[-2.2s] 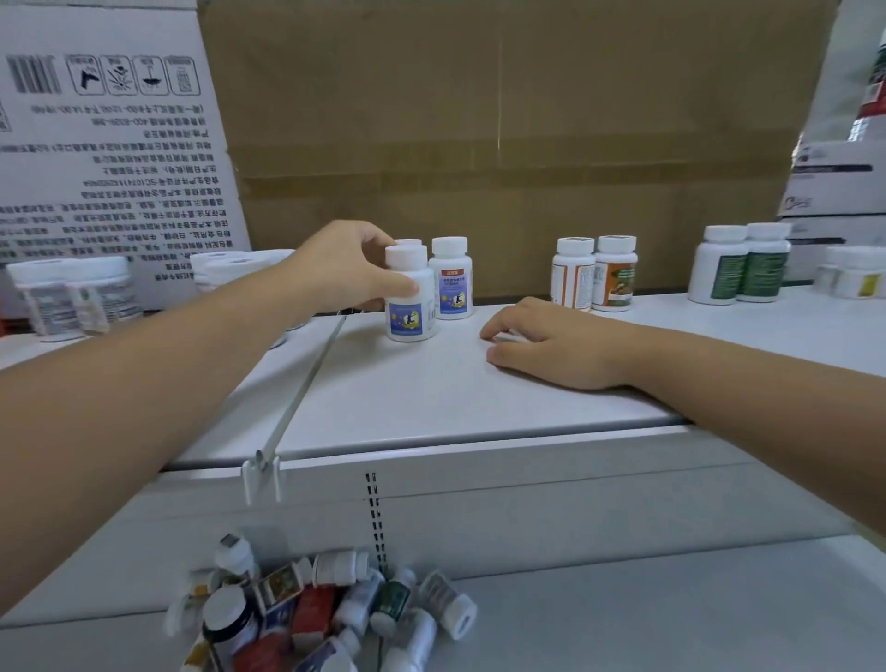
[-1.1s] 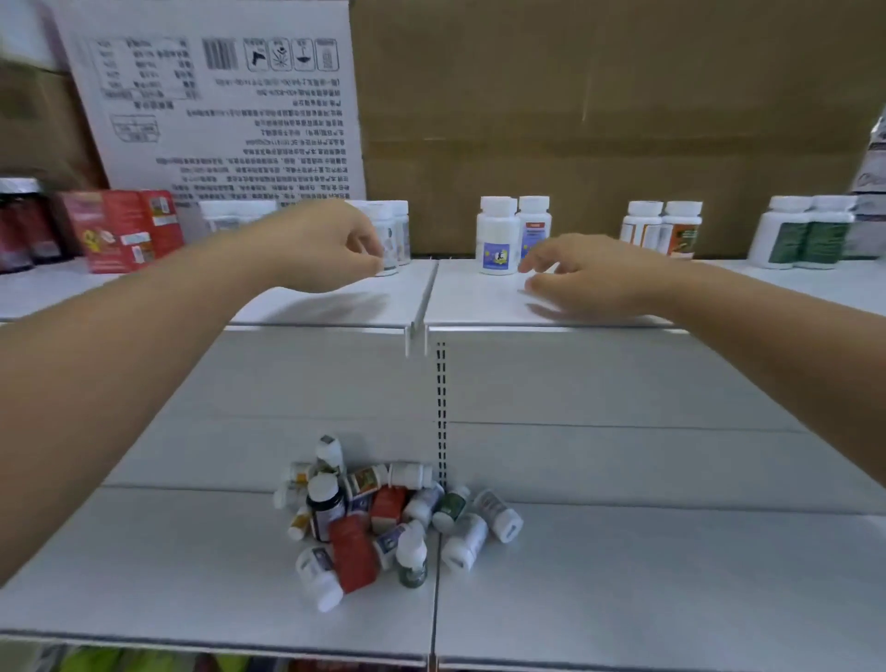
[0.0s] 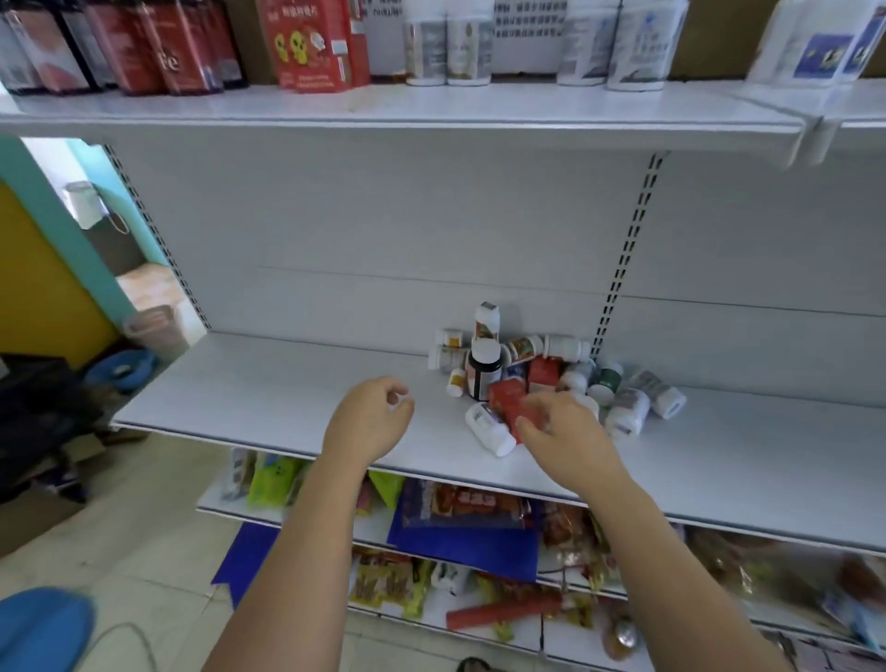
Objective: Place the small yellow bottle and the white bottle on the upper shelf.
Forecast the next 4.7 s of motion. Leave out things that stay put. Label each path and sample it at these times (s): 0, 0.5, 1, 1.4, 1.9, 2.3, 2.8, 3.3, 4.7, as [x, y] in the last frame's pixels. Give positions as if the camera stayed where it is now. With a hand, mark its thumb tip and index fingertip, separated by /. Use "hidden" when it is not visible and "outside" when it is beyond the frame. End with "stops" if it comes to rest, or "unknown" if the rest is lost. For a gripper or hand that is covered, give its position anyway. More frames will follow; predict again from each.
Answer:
small bottle with yellow label: [457, 382] [457, 382] [439, 359] [428, 335] [513, 285] [834, 86] outside [862, 53] outside
white bottle with blue label: [490, 430] [490, 430] [496, 373] [518, 350] [634, 322] outside outside outside [877, 23]
left hand: [409, 399]/[407, 391] [461, 374]/[448, 398] [451, 367]/[446, 367] [432, 320]/[447, 322] [522, 250]/[538, 269] outside outside [883, 47]/[869, 30] outside
right hand: [521, 420]/[518, 411] [481, 449]/[499, 421] [490, 375]/[514, 361] [525, 326]/[509, 321] [647, 266]/[601, 273] outside outside outside outside

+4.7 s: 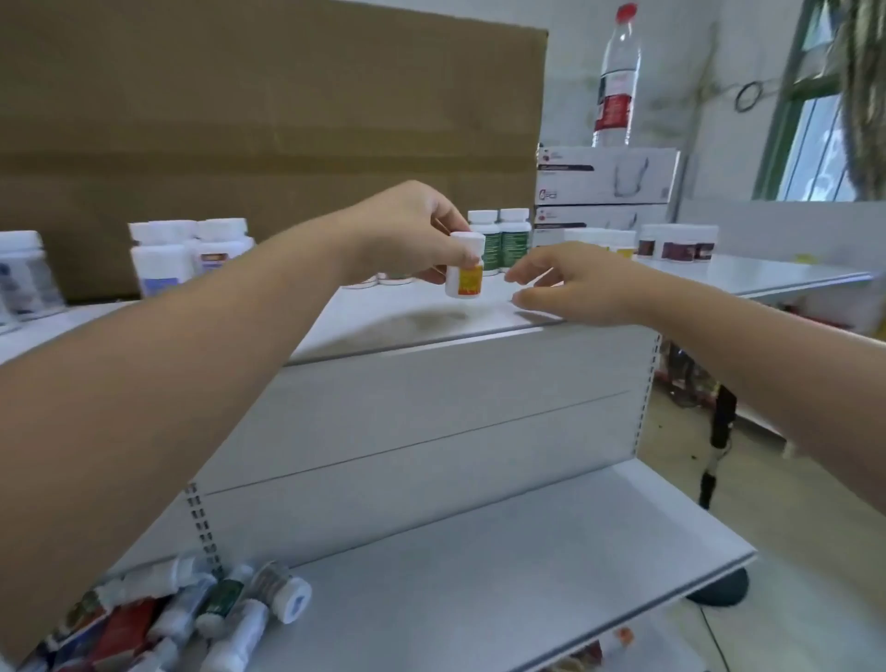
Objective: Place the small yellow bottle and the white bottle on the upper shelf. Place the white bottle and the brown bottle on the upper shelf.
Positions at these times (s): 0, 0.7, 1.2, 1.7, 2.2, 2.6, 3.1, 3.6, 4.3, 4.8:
small bottle with yellow label: [465, 265] [618, 245] [605, 251] [604, 247] [604, 247] hidden hidden hidden hidden hidden
left hand: [481, 252]/[475, 244] [627, 237]/[611, 229] [601, 260]/[589, 248] [600, 260]/[572, 266] [446, 287]/[434, 283] outside outside outside outside outside
right hand: [511, 293]/[501, 279] [645, 269]/[628, 262] [638, 271]/[624, 277] [644, 271]/[629, 273] [545, 287]/[523, 279] [246, 462]/[223, 406] outside outside outside outside

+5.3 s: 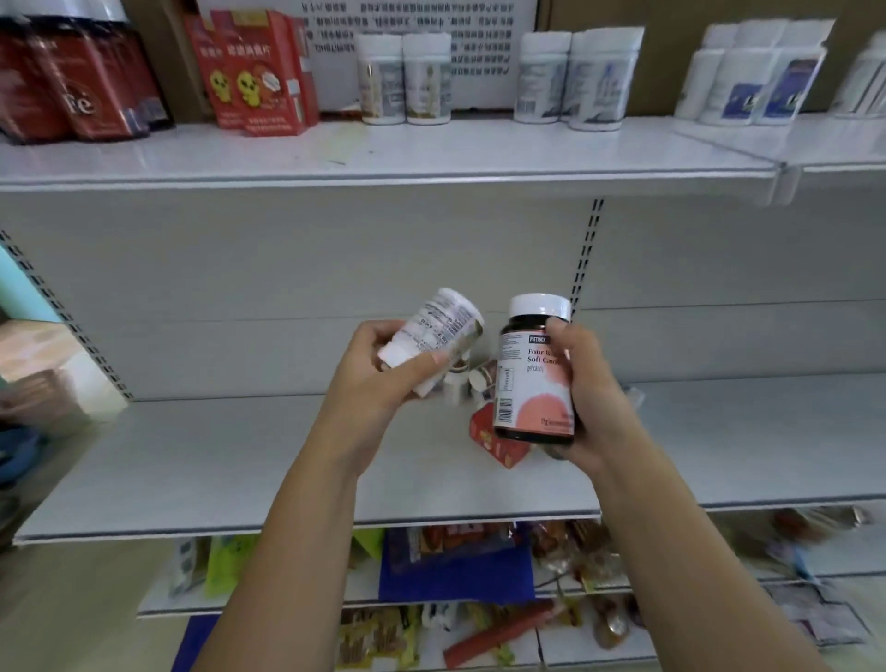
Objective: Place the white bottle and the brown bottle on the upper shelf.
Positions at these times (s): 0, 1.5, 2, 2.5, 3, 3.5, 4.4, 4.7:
white jar with gold-patterned label: [431, 339] [373, 91] [380, 93] stops
brown bottle with pink label and white cap: [536, 369] [465, 41] [472, 79] [423, 60] [95, 55] outside outside outside
left hand: [452, 357]/[415, 331] [401, 63]/[380, 57] [382, 80]/[356, 45] [331, 118]/[322, 108] [52, 145]/[83, 110] outside outside outside
right hand: [536, 330]/[509, 341] outside [438, 29]/[463, 25] [377, 10]/outside outside outside outside outside

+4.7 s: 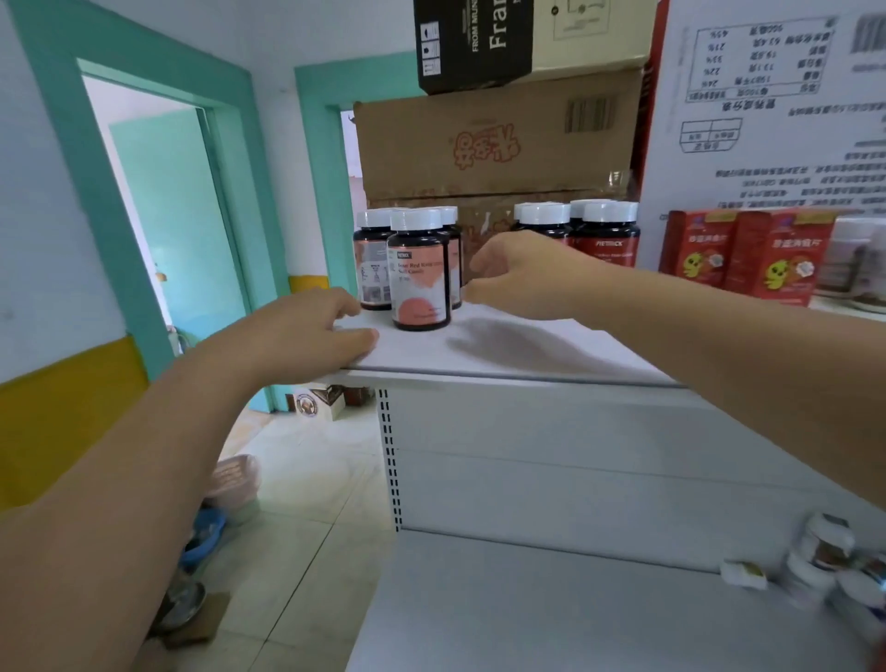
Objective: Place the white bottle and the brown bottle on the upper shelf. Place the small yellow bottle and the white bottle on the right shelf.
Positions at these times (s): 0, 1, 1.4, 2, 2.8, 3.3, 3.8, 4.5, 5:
small bottle with yellow label: [745, 574] [745, 574] [745, 574] [761, 580] [805, 608] [867, 615] outside hidden hidden
white bottle with orange and green label: [826, 542] [826, 542] [826, 542] [829, 541] outside outside outside hidden hidden
left hand: [378, 331]/[367, 305] outside [824, 644]/[784, 605] [763, 569]/[732, 574] [811, 628]/[798, 590] [857, 600]/[876, 612] outside unknown
right hand: [459, 288]/[472, 283] outside outside [829, 544]/[838, 528] outside outside outside unknown

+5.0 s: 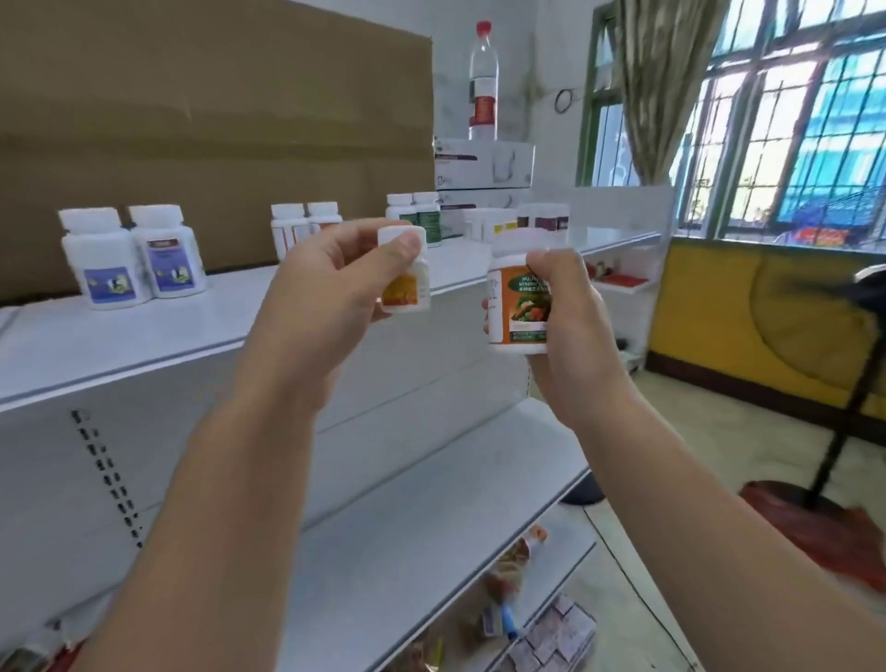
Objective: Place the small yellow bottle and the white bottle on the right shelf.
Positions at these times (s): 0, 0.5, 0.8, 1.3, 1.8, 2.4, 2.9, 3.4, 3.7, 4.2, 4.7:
small bottle with yellow label: [403, 270] [359, 235] [341, 239] [324, 254] [323, 255] [397, 230] [511, 223] [505, 229] [506, 228] hidden hidden
white bottle with orange and green label: [522, 291] [410, 214] [375, 235] [354, 236] stops
left hand: [410, 234]/[418, 232] [380, 213]/[368, 214] [353, 227]/[346, 224] [331, 243]/[328, 234] [332, 240]/[323, 233] [410, 217]/[402, 212] [525, 214]/[514, 208] [515, 227]/[498, 215] [515, 230]/[496, 229] [489, 247]/[473, 250] outside
right hand: [521, 257]/[508, 278] [401, 185]/[402, 199] [363, 218]/[360, 216] [358, 247]/[351, 217] [354, 251]/[352, 219] [428, 248]/[409, 236] [545, 239]/[525, 233] [546, 240]/[526, 239] [547, 240]/[526, 239] [545, 245]/[521, 237] [509, 504]/[467, 483]

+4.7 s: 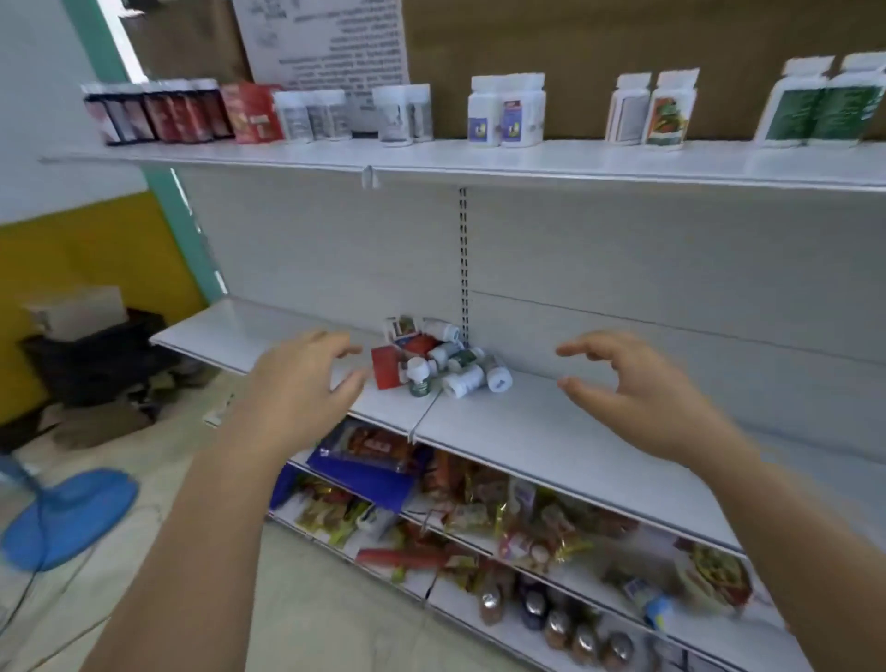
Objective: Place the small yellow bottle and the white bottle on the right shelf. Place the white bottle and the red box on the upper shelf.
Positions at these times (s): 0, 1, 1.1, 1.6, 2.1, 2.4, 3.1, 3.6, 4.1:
white jar with grey-patterned label: hidden [393, 330] [393, 330] [393, 330] [385, 326] [336, 297] [258, 252] [223, 223] [140, 129]
red box with yellow cartoon: [386, 366] [386, 366] [386, 366] [382, 363] [391, 335] [374, 319] [319, 272] [270, 226] [170, 117]
left hand: [365, 369]/[362, 346] [323, 347]/[326, 341] [332, 341]/[335, 336] [364, 326]/[370, 313] [386, 324]/[381, 316] [336, 282]/[342, 287] [247, 226]/[266, 236] [198, 187]/[232, 201] [114, 97]/[147, 104]
right hand: [557, 378]/[551, 347] [402, 339]/[412, 333] [397, 338]/[407, 335] [362, 345]/[388, 347] [363, 333]/[388, 328] [346, 293]/[369, 299] [292, 240]/[307, 246] [220, 199]/[254, 196] [137, 92]/[153, 95]

